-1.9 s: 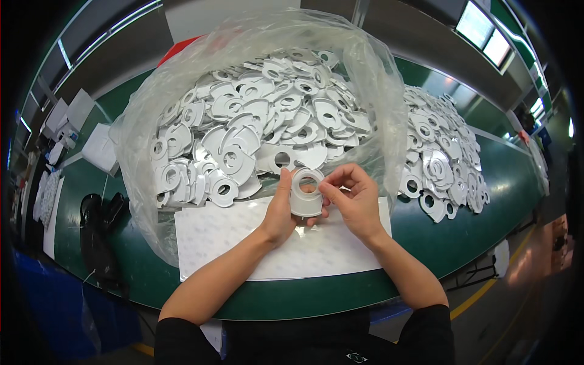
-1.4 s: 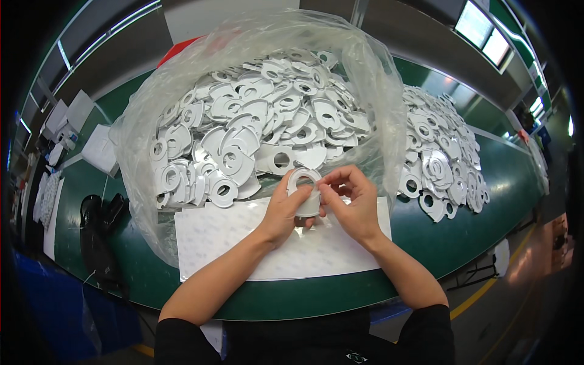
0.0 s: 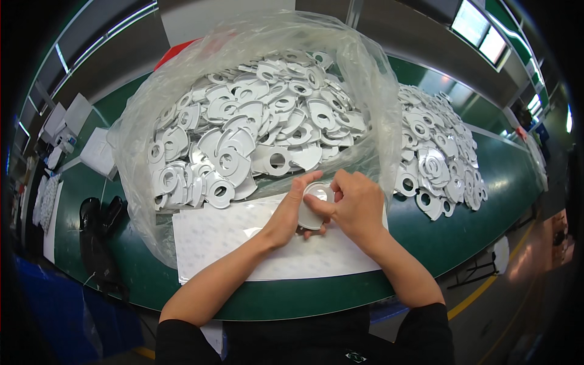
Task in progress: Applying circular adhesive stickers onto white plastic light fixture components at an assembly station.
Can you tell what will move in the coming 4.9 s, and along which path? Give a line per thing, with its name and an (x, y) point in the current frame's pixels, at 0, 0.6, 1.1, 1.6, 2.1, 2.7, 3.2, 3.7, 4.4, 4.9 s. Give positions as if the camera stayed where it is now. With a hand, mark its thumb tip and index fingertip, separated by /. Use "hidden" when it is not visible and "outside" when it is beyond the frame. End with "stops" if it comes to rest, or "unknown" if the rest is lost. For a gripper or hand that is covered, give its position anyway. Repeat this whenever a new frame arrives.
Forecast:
white plastic plate with round hole: (314, 206) (324, 184) hidden hidden hidden hidden hidden hidden hidden hidden
white plastic plate with round hole: (232, 166) (232, 166) (257, 166) (284, 167) (296, 186) (302, 192) stops
clear round sticker: (318, 195) (332, 173) hidden hidden hidden hidden hidden hidden hidden hidden
left hand: (296, 175)/(319, 177) (295, 165)/(321, 169) (260, 174)/(236, 155) (289, 169)/(286, 154) (272, 166)/(302, 177) (279, 168)/(316, 182) (278, 166)/(317, 182) (279, 166)/(315, 182) (277, 166)/(310, 179) (279, 168)/(320, 184)
right hand: (312, 197)/(340, 195) (348, 170)/(345, 172) (316, 211)/(311, 198) (303, 252)/(296, 232) (304, 260)/(296, 252) (317, 182)/(323, 179) (316, 183)/(323, 181) (316, 184)/(323, 182) (324, 191)/(318, 181) (321, 185)/(314, 183)

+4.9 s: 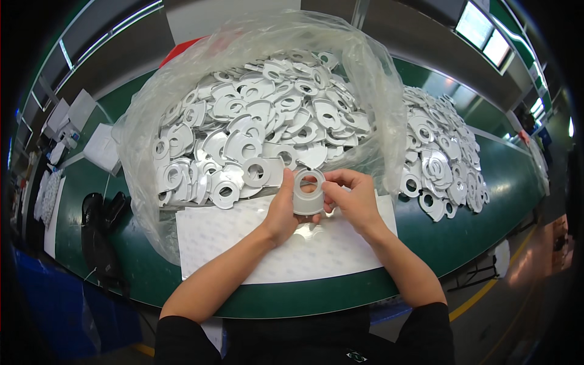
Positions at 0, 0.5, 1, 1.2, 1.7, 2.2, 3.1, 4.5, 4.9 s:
white plastic plate with round hole: (262, 172) (262, 172) (262, 172) (262, 172) (262, 172) (268, 171) (279, 170) (302, 187) (302, 187)
left hand: (284, 167)/(325, 183) (293, 172)/(324, 182) (288, 168)/(320, 177) (284, 165)/(319, 177) (287, 165)/(324, 180) (260, 185)/(254, 156) (260, 145)/(276, 167) (279, 162)/(316, 177) unknown
right hand: (326, 184)/(319, 182) (321, 178)/(331, 194) (311, 198)/(336, 195) (321, 195)/(331, 194) (328, 181)/(331, 186) (369, 150)/(368, 142) (304, 231)/(307, 211) (323, 174)/(329, 171) (317, 179)/(323, 175)

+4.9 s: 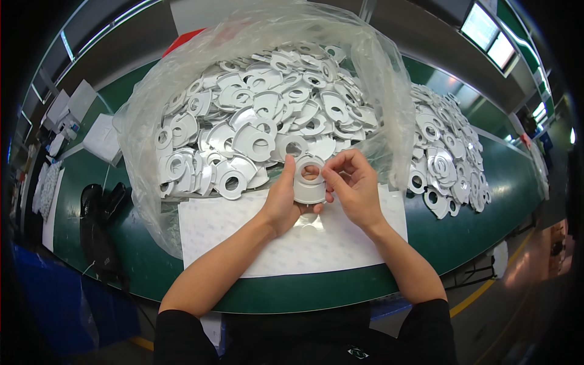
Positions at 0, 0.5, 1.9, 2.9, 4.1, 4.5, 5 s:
white plastic plate with round hole: (309, 180) (309, 180) (314, 189) (317, 193) hidden hidden hidden
white plastic plate with round hole: (253, 143) (253, 143) (253, 143) (253, 143) hidden (252, 149) (313, 180)
clear round sticker: (311, 172) (310, 171) (316, 179) (321, 184) hidden hidden hidden
right hand: (325, 172)/(331, 168) (325, 171)/(329, 170) (331, 172)/(328, 174) (326, 193)/(344, 187) (375, 151)/(372, 144) (316, 265)/(313, 251) (315, 265)/(318, 255)

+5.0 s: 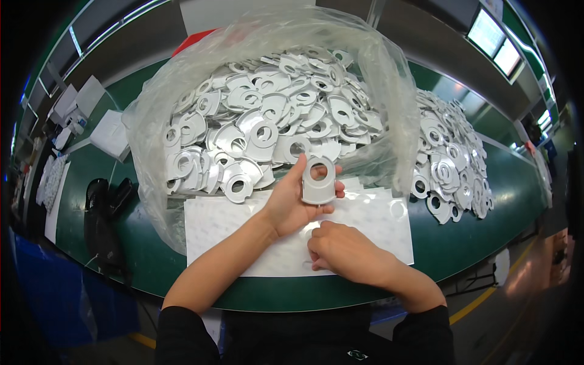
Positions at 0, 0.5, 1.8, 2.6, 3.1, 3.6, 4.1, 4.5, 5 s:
white plastic plate with round hole: (318, 181) (317, 185) (317, 186) (317, 186) (322, 190) (326, 197) stops
clear round sticker: hidden (347, 197) (319, 177) (317, 176) (322, 179) (328, 187) stops
left hand: (300, 153)/(338, 169) (298, 157)/(337, 173) (296, 157)/(333, 178) (295, 155)/(328, 177) (328, 185)/(336, 178) (308, 162)/(338, 174) (304, 158)/(337, 175) (307, 156)/(340, 177) (303, 152)/(341, 179)
right hand: (318, 265)/(322, 256) (356, 204)/(358, 203) (331, 178)/(332, 183) (335, 178)/(339, 175) (341, 175)/(336, 177) (334, 178)/(348, 188) (333, 198)/(353, 188) (342, 182)/(352, 188) (348, 164)/(341, 181)

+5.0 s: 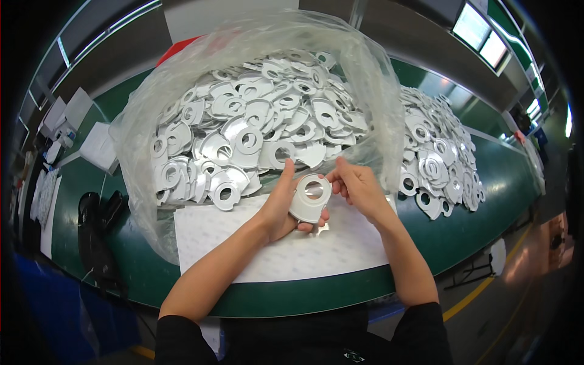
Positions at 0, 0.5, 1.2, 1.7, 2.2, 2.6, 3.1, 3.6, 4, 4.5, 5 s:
white plastic plate with round hole: hidden hidden (232, 171) (287, 191) (290, 198) (290, 198) (289, 198) (289, 198) (288, 199) (288, 200) (295, 205)
clear round sticker: hidden hidden hidden hidden (300, 182) (292, 188) (289, 188) (287, 189) (288, 189) (287, 189) (295, 194)
left hand: (285, 158)/(326, 181) (261, 193)/(267, 158) (238, 181)/(232, 170) (260, 169)/(291, 180) (265, 172)/(304, 183) (265, 172)/(303, 184) (266, 174)/(303, 184) (266, 173)/(303, 186) (288, 184)/(304, 188) (292, 191)/(300, 188) (298, 195)/(304, 185)
right hand: (332, 166)/(325, 183) (427, 130)/(421, 123) (291, 251)/(283, 234) (293, 254)/(287, 246) (316, 179)/(324, 164) (308, 182)/(314, 169) (302, 187)/(307, 175) (301, 187)/(306, 177) (301, 189)/(305, 180) (314, 189)/(307, 174) (310, 189)/(311, 193)

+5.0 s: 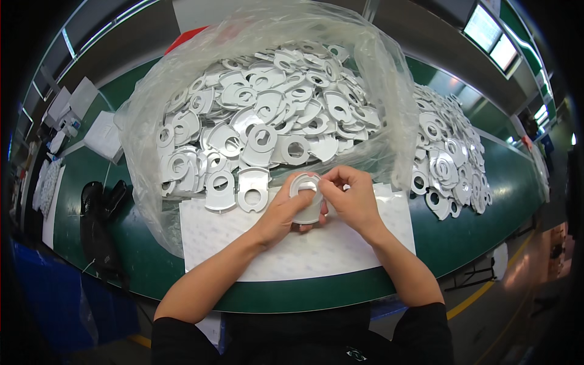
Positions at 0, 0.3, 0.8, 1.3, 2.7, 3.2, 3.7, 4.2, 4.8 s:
white plastic plate with round hole: (307, 199) (308, 205) (308, 204) (323, 185) hidden hidden hidden hidden hidden
white plastic plate with round hole: (253, 190) (253, 190) (253, 190) (253, 190) (275, 182) (277, 182) (280, 181) (292, 191) (297, 198)
clear round sticker: (308, 188) (310, 195) (311, 195) (327, 174) hidden hidden hidden hidden hidden
left hand: (310, 189)/(317, 178) (283, 167)/(318, 176) (281, 163)/(317, 175) (299, 181)/(308, 165) (247, 162)/(278, 166) (251, 165)/(279, 168) (254, 164)/(283, 167) (265, 165)/(306, 177) (275, 172)/(314, 188)
right hand: (323, 183)/(323, 187) (313, 185)/(331, 198) (315, 204)/(334, 196) (342, 165)/(341, 175) (305, 226)/(310, 208) (305, 227)/(310, 205) (304, 229)/(307, 216) (319, 193)/(324, 186) (312, 187)/(318, 182)

